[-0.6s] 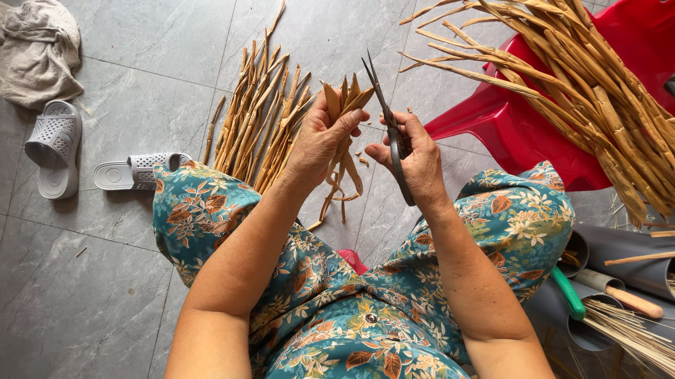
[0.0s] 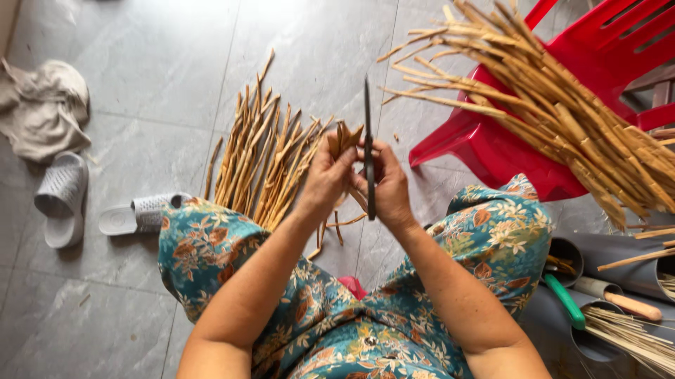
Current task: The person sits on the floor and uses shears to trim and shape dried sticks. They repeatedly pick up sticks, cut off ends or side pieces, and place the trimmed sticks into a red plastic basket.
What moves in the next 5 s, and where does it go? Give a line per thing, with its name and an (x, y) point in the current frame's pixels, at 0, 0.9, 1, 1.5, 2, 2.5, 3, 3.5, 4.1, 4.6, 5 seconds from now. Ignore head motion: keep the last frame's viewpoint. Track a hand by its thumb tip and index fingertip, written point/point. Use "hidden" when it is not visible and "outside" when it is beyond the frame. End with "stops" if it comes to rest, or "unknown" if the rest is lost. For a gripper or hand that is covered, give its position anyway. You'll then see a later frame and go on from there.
metal shears with black handles: (368, 147) (422, 129) (432, 133) (515, 165) (574, 170) (562, 150) (454, 131) (423, 120) (423, 114) (427, 115) (431, 116)
bunch of dried sticks with pointed tips: (343, 168) (276, 60) outside (539, 82) hidden hidden hidden hidden hidden hidden hidden
bunch of uneven dried sticks: hidden hidden hidden hidden hidden hidden hidden hidden hidden (256, 158) (170, 129)
left hand: (351, 148)/(351, 135) (289, 47)/(294, 40) outside (563, 111)/(585, 89) (490, 90)/(511, 70) (225, 137)/(222, 128) (274, 253)/(271, 252) (256, 220)/(252, 221) (240, 207)/(237, 211) (233, 190)/(230, 195) (174, 122)/(180, 129)
right hand: (349, 173)/(362, 143) (388, 145)/(409, 121) (397, 151)/(417, 127) (482, 169)/(490, 149) (534, 165)/(543, 149) (530, 153)/(529, 140) (428, 137)/(433, 123) (402, 124)/(405, 112) (401, 116)/(405, 105) (406, 116)/(410, 106) (410, 117)/(414, 106)

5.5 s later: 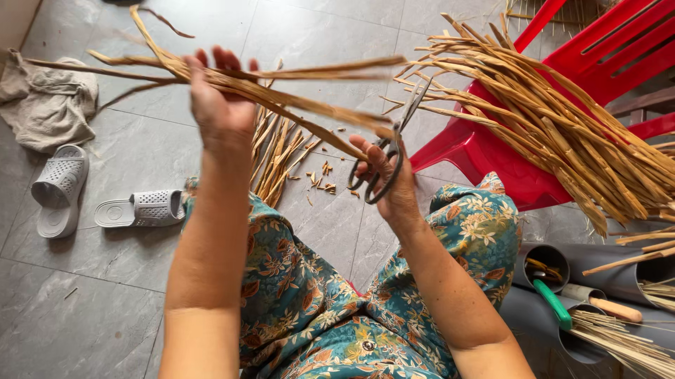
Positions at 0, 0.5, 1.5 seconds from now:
metal shears with black handles: (393, 142) (403, 135) (414, 122)
bunch of uneven dried sticks: (237, 85) (267, 107) (325, 144)
left hand: (184, 60)/(201, 56) (211, 87)/(223, 84) (284, 135)/(299, 135)
right hand: (379, 147)/(378, 132) (392, 141)/(390, 134) (382, 139)/(403, 109)

